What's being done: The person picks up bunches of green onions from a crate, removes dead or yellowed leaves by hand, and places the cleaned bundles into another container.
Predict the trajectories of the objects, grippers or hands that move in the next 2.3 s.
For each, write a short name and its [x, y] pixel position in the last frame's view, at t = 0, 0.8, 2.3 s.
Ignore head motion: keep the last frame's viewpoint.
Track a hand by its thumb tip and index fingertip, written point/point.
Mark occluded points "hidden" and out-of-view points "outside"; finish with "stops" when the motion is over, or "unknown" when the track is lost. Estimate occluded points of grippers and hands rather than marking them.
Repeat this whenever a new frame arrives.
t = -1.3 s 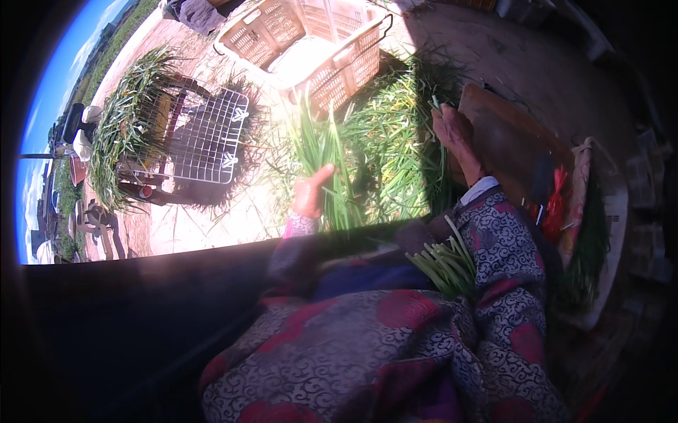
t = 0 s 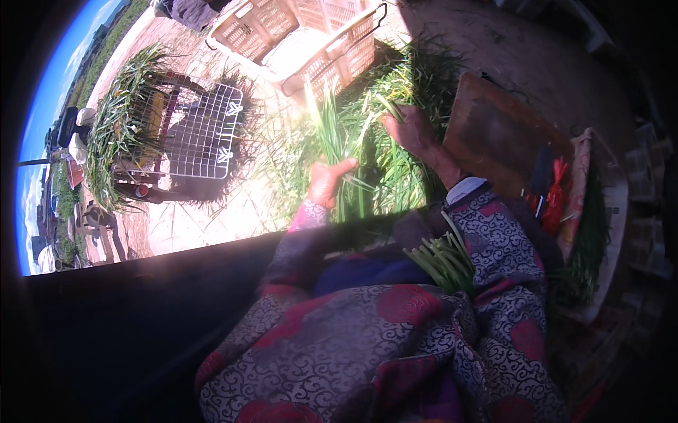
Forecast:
small bunch of green onions: [398, 118] [430, 113] [422, 112]
left hand: [353, 160]/[351, 157] [339, 160]/[356, 165] [335, 159]/[333, 151]
right hand: [385, 119]/[392, 121] [419, 97]/[419, 102] [398, 111]/[405, 107]

